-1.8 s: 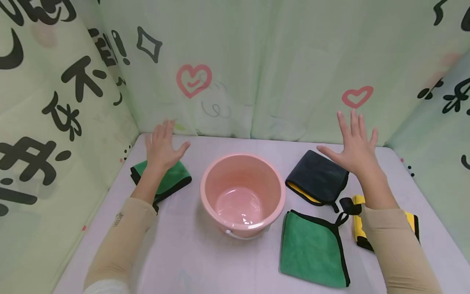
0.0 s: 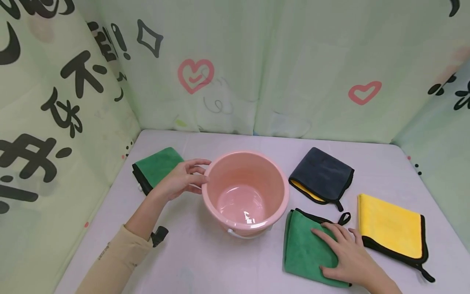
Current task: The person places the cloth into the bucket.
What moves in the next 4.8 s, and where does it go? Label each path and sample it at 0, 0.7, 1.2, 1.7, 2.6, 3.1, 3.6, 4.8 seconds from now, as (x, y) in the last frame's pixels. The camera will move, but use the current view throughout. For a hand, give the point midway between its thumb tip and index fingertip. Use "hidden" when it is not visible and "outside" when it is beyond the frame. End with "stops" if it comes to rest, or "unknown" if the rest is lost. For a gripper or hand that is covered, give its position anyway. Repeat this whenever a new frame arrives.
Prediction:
green cloth with black trim: (316, 248) (313, 243) (311, 241) (317, 221) (275, 170) (235, 185) (230, 195) (232, 204)
right hand: (318, 246) (321, 243) (316, 238) (329, 221) (294, 165) (252, 175) (241, 191) (237, 199)

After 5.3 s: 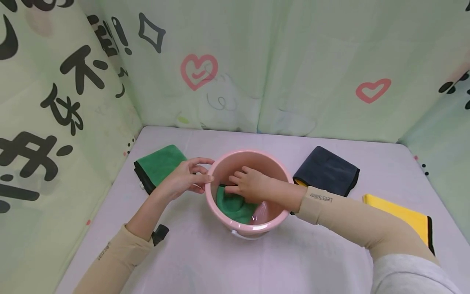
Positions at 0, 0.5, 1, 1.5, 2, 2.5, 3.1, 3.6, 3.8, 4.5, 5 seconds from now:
yellow cloth with black trim: (404, 216) (404, 216) (404, 216) (404, 216) (404, 216) (404, 216) (396, 226) (395, 226) (395, 226) (393, 215) (379, 179)
right hand: (241, 195) (263, 182) (350, 183) (398, 208) (400, 226) (394, 229) (397, 228) (399, 228) (400, 228) (401, 214) (390, 183)

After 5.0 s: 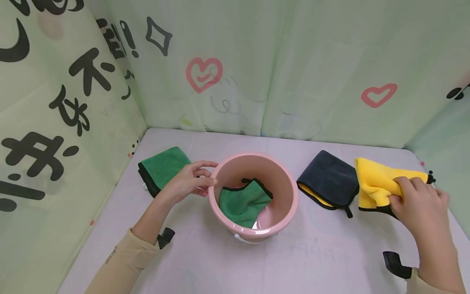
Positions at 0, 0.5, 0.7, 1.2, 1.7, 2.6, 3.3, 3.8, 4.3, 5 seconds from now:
yellow cloth with black trim: (386, 185) (335, 150) (308, 149) (252, 175) (246, 189) (245, 202) (251, 198) stops
right hand: (396, 189) (348, 157) (326, 153) (270, 175) (257, 186) (251, 200) (264, 185) (324, 169) (334, 190) (330, 185)

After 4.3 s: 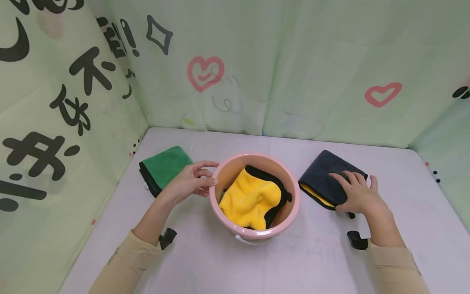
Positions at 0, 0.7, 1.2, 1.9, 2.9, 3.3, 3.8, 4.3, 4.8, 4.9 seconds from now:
dark gray cloth with yellow underside: (330, 179) (330, 174) (330, 172) (331, 162) (292, 158) (260, 178) (248, 186) (244, 189) stops
right hand: (336, 190) (332, 185) (334, 180) (341, 167) (304, 162) (273, 176) (262, 191) (253, 198) (252, 201) (253, 201)

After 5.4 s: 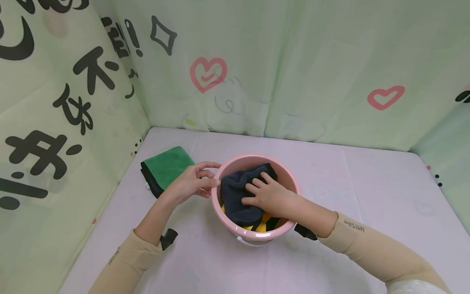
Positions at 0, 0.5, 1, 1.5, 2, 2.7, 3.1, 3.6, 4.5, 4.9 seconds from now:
left hand: (227, 173) (227, 173) (227, 174) (227, 173) (227, 174) (225, 173) (200, 163) (182, 175) stops
right hand: (256, 205) (260, 206) (299, 163) (307, 173) (298, 181) stops

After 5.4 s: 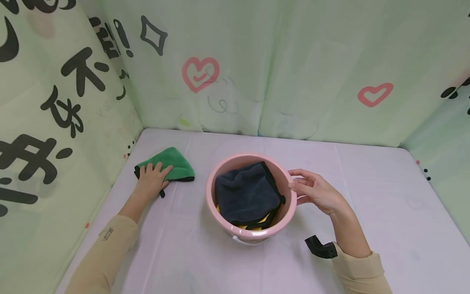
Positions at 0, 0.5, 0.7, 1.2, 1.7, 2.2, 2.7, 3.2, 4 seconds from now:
green cloth with black trim: (166, 167) (166, 165) (169, 162) (181, 142) (213, 146) (247, 173) (255, 183) (257, 184) hidden
left hand: (178, 173) (177, 169) (177, 163) (186, 147) (210, 150) (238, 175) (251, 186) (260, 193) unknown

